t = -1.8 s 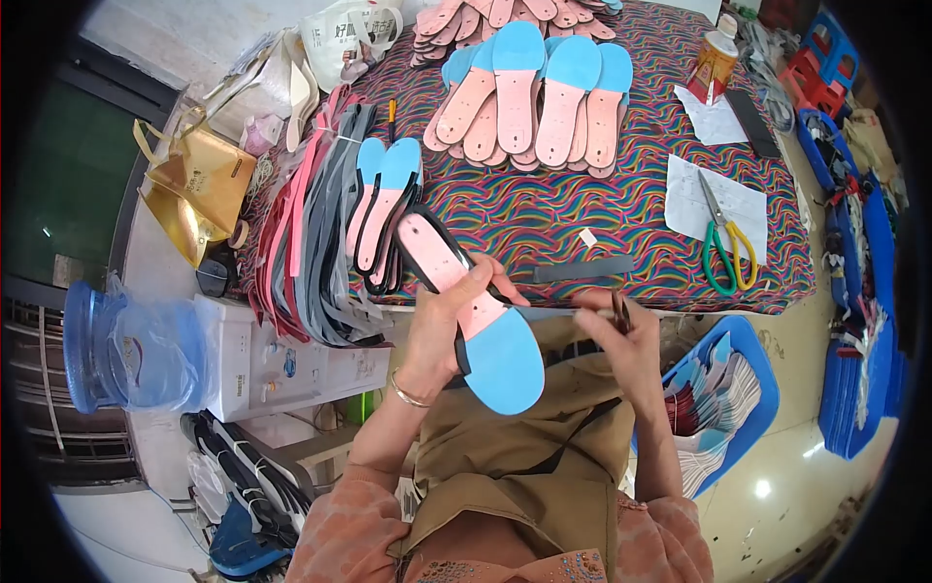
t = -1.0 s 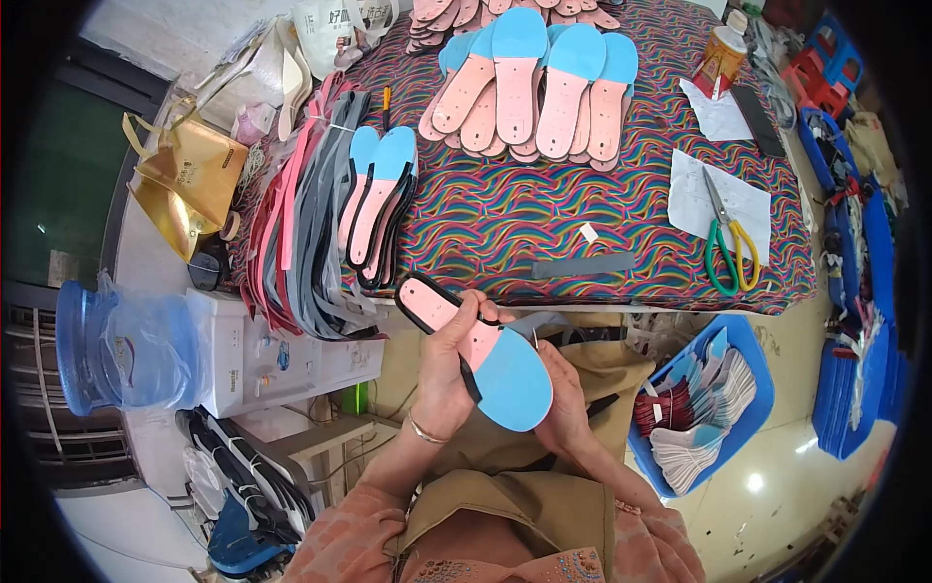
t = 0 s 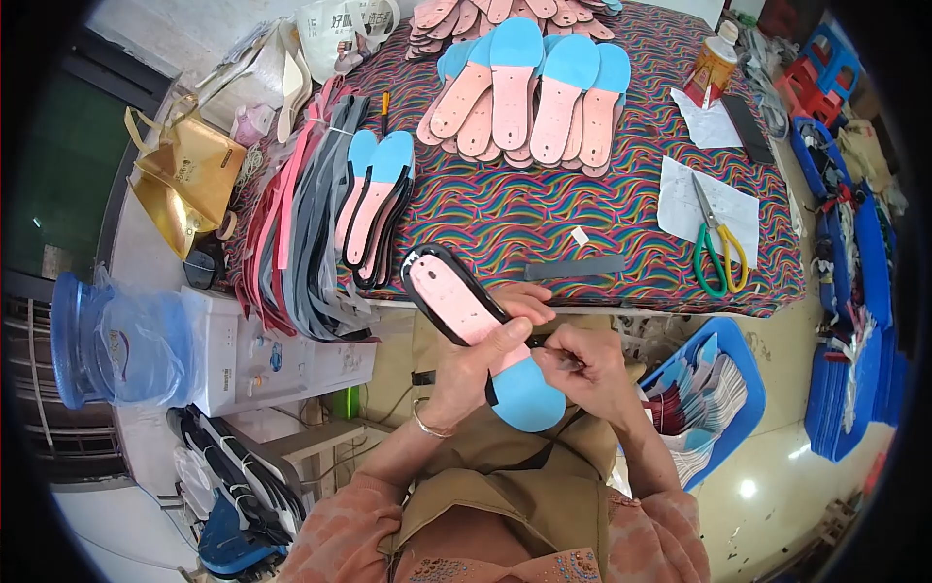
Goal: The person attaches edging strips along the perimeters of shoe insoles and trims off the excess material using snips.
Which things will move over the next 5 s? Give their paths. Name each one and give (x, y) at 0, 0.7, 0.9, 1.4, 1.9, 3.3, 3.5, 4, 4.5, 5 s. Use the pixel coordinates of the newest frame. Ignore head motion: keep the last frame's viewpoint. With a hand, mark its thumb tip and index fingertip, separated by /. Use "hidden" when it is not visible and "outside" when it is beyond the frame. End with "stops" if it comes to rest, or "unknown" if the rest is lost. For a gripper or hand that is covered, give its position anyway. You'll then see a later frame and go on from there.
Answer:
pink and blue insole: (484, 335) (492, 328) (497, 328) (544, 358) (554, 363) (474, 334) (474, 342) (469, 315) (363, 189) (373, 209)
small thread snips: (568, 359) (567, 336) (576, 323) (603, 285) (612, 297) (563, 366) (563, 373) (490, 340) (429, 312) (381, 288)
black-edged pink and blue insole: (355, 187) (355, 187) (355, 187) (355, 187) (355, 187) (355, 187) (355, 187) (355, 187) (355, 187) (328, 170)
left hand: (525, 330)/(538, 322) (515, 334)/(543, 336) (514, 328)/(537, 332) (581, 373)/(586, 366) (584, 369)/(584, 358) (398, 248)/(492, 226) (410, 253)/(487, 242) (373, 302)/(395, 288) (366, 231)/(342, 209) (332, 218)/(323, 202)
right hand: (537, 355)/(549, 357) (549, 350)/(528, 348) (528, 349)/(518, 347) (572, 274)/(570, 283) (565, 291)/(563, 300) (525, 367)/(533, 373) (526, 375)/(534, 378) (573, 319)/(576, 316) (461, 293)/(448, 277) (412, 277)/(383, 255)

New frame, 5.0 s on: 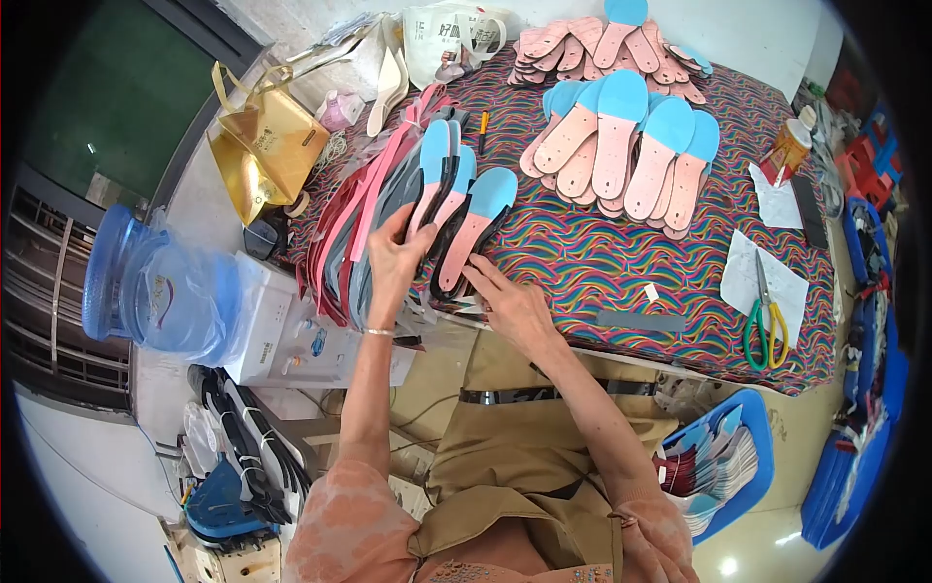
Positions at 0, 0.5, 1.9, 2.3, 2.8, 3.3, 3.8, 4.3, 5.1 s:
small thread snips: (463, 305) (614, 335) hidden hidden (741, 401) (758, 309) (756, 308) (760, 321) (736, 310)
short gray edging strip: (641, 321) (649, 324) hidden hidden (712, 359) (704, 269) (706, 273) (729, 291) (708, 283)
long gray and black edging strip: hidden hidden (816, 452) hidden (705, 428) (702, 352) (705, 342) (711, 352) (691, 345)
glossy black strip bundle: (517, 395) (517, 395) (616, 422) (661, 423) stops
black-edged pink and blue insole: (430, 178) (451, 199) stops
left hand: (433, 227)/(423, 208) (479, 269)/(450, 218) (523, 403)/(533, 395) (547, 401)/(554, 389) (702, 388)/(710, 371) (698, 313)/(702, 303) (701, 321)/(705, 308) (708, 348)/(706, 338) (702, 321)/(686, 324)
right hand: (495, 300)/(473, 274) (632, 344)/(631, 316) unknown

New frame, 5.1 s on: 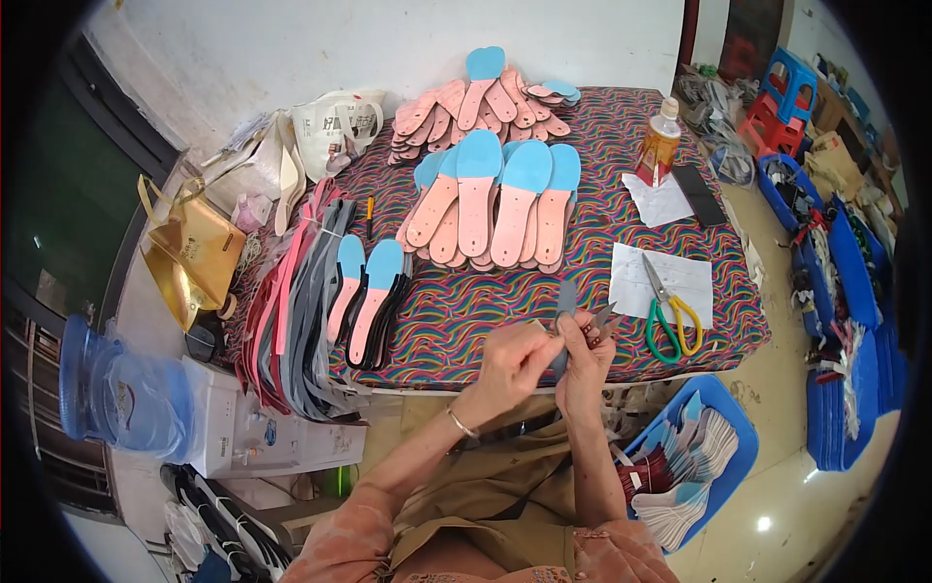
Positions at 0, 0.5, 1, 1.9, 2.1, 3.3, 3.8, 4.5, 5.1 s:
pink and blue insole: (517, 201) (521, 197) (466, 231) (494, 390) (498, 391) (516, 382) (522, 375) (474, 329) (505, 377)
small thread snips: (599, 324) hidden hidden (577, 384) (573, 388) (561, 430) (551, 447) (536, 469) (572, 379)
short gray edging strip: (566, 308) (543, 250) (560, 268) (541, 374) (542, 376) (549, 381) (549, 373) (504, 327) (527, 384)
long gray and black edging strip: (558, 367) (562, 346) (565, 361) (533, 415) (534, 417) (545, 414) (541, 400) (519, 425) (517, 449)
left hand: (559, 345)/(547, 351) (529, 226)/(505, 190) (497, 269)/(484, 221) (500, 388)/(502, 370) (504, 387)/(504, 369) (520, 372)/(530, 360) (528, 368)/(527, 348) (474, 346)/(501, 362) (517, 418)/(526, 404)
right hand: (567, 319)/(567, 325) (542, 246)/(541, 251) (560, 269)/(554, 260) (539, 378)/(538, 365) (540, 379)/(536, 365) (534, 417)/(531, 409) (532, 414)/(535, 406) (516, 434)/(519, 422) (532, 375)/(542, 395)

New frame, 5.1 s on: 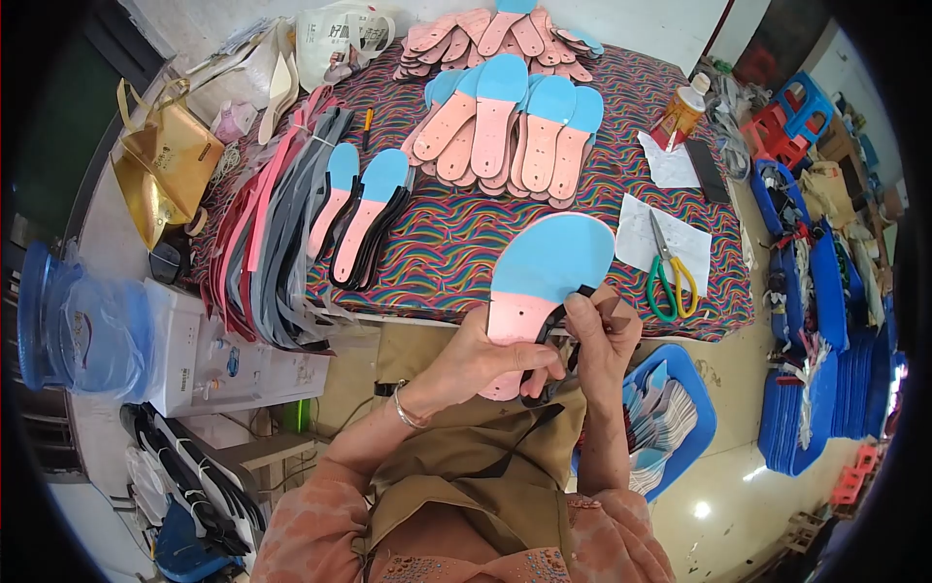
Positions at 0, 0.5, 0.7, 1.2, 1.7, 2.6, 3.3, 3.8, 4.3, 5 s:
pink and blue insole: (533, 303) (518, 304) (520, 308) (425, 223) (405, 260) (484, 383) (469, 371) (461, 375) (477, 368) (452, 336)
small thread snips: (609, 313) (603, 321) (602, 322) (558, 389) (537, 379) (559, 395) (620, 391) (704, 336) (572, 387) (577, 366)
short gray edging strip: (561, 313) (547, 312) (549, 317) (464, 204) (404, 212) hidden hidden hidden (451, 393) (442, 370)
long gray and black edging strip: (545, 386) (547, 386) (547, 392) (517, 352) (516, 341) (510, 366) (513, 327) (557, 347) (494, 313) (425, 240)
left hand: (552, 349)/(557, 335) (544, 353)/(547, 345) (544, 360)/(547, 352) (485, 264)/(490, 258) (422, 247)/(447, 260) (499, 414)/(499, 395) (503, 354)/(524, 327) (495, 385)/(498, 372) (501, 342)/(522, 298) (411, 257)/(450, 254)
right hand: (567, 303)/(574, 327) (568, 305)/(570, 306) (564, 306)/(576, 314) (518, 378)/(520, 354) (497, 367)/(505, 353) (545, 381)/(542, 369) (554, 391)/(564, 382) (635, 345)/(648, 337) (514, 382)/(518, 374) (513, 362)/(511, 340)

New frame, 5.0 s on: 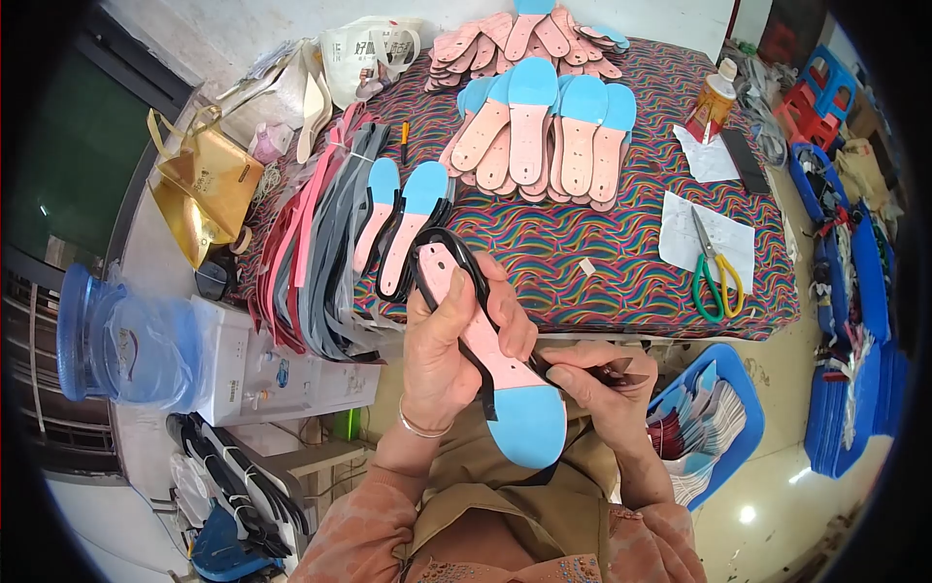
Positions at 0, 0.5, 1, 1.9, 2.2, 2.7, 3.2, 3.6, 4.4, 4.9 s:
pink and blue insole: (492, 350) (476, 330) (354, 311) (422, 358) (433, 362) (439, 357) (447, 351) (461, 351) (528, 378) (540, 386)
small thread snips: (619, 375) (577, 354) (528, 395) (490, 351) (481, 341) (533, 326) (532, 367) (541, 343) (574, 331) (598, 322)
short gray edging strip: (482, 383) (468, 396) (368, 368) (417, 388) (429, 391) (445, 397) (453, 399) (467, 387) hidden hidden
long gray and black edging strip: (463, 255) (461, 236) (306, 225) (389, 310) (398, 312) (397, 293) (419, 281) (416, 279) (527, 301) (547, 319)
left hand: (449, 273)/(487, 268) (529, 348)/(545, 301) (398, 302)/(408, 293) (409, 314)/(423, 323) (420, 318)/(435, 328) (450, 328)/(466, 322) (488, 345)/(499, 337) (481, 347)/(497, 343) (565, 388)/(569, 377) (569, 391)/(574, 387)
right hand: (556, 372)/(553, 350) (527, 343)/(538, 331) (506, 387)/(482, 353) (486, 358)/(476, 360) (490, 350)/(484, 356) (511, 328)/(510, 339) (499, 376)/(514, 365) (519, 370)/(515, 371) (541, 309)/(538, 312) (553, 323)/(562, 331)

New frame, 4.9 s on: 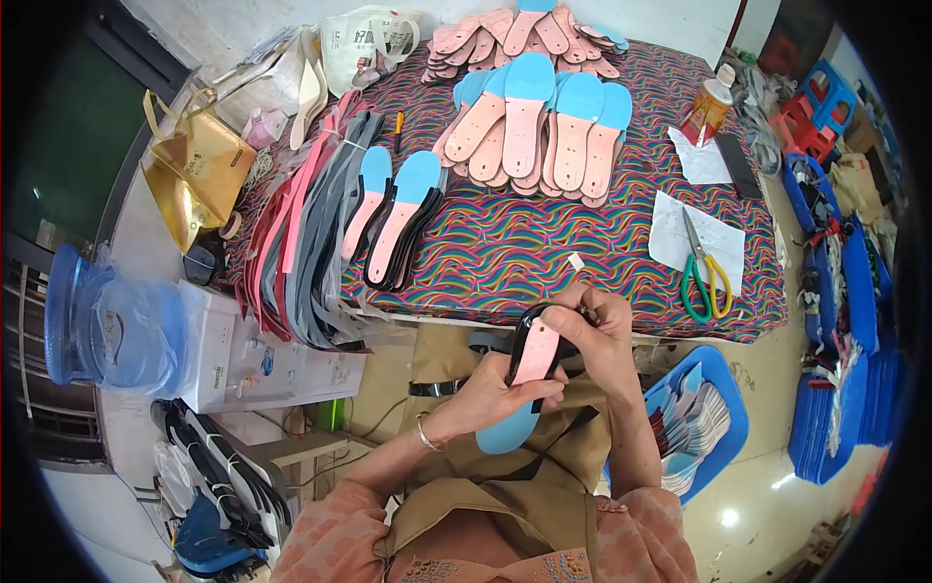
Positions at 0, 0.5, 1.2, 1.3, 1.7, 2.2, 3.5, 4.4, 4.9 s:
pink and blue insole: (527, 376) (521, 366) (475, 342) (480, 344) (485, 347) (499, 335) (410, 189) (408, 200) (408, 200)
small thread snips: (587, 313) (589, 327) (529, 373) (533, 376) (546, 388) (560, 380) hidden (753, 337) (889, 389)
long gray and black edging strip: (536, 309) (552, 306) (450, 255) (454, 249) (458, 259) (474, 246) hidden hidden hidden
long gray and black edging strip: hidden hidden hidden hidden hidden hidden (499, 349) (683, 331) (838, 351)
glossy black strip bundle: (434, 388) (434, 388) (434, 388) (434, 388) (434, 388) (434, 388) (434, 388) (520, 369) (570, 349)
left hand: (556, 382)/(561, 380) (527, 306)/(557, 340) (468, 268)/(491, 307) (459, 259)/(510, 300) (439, 267)/(494, 263) (485, 293)/(515, 276) (397, 221)/(381, 199) (597, 373)/(598, 348) (526, 370)/(529, 353)
right hand: (542, 312)/(550, 321) (551, 316)/(550, 322) (494, 387)/(510, 382) (493, 391)/(524, 394) (502, 392)/(527, 398) (518, 378)/(541, 385) (521, 343)/(531, 346) (726, 311)/(731, 301) (886, 370)/(888, 366)

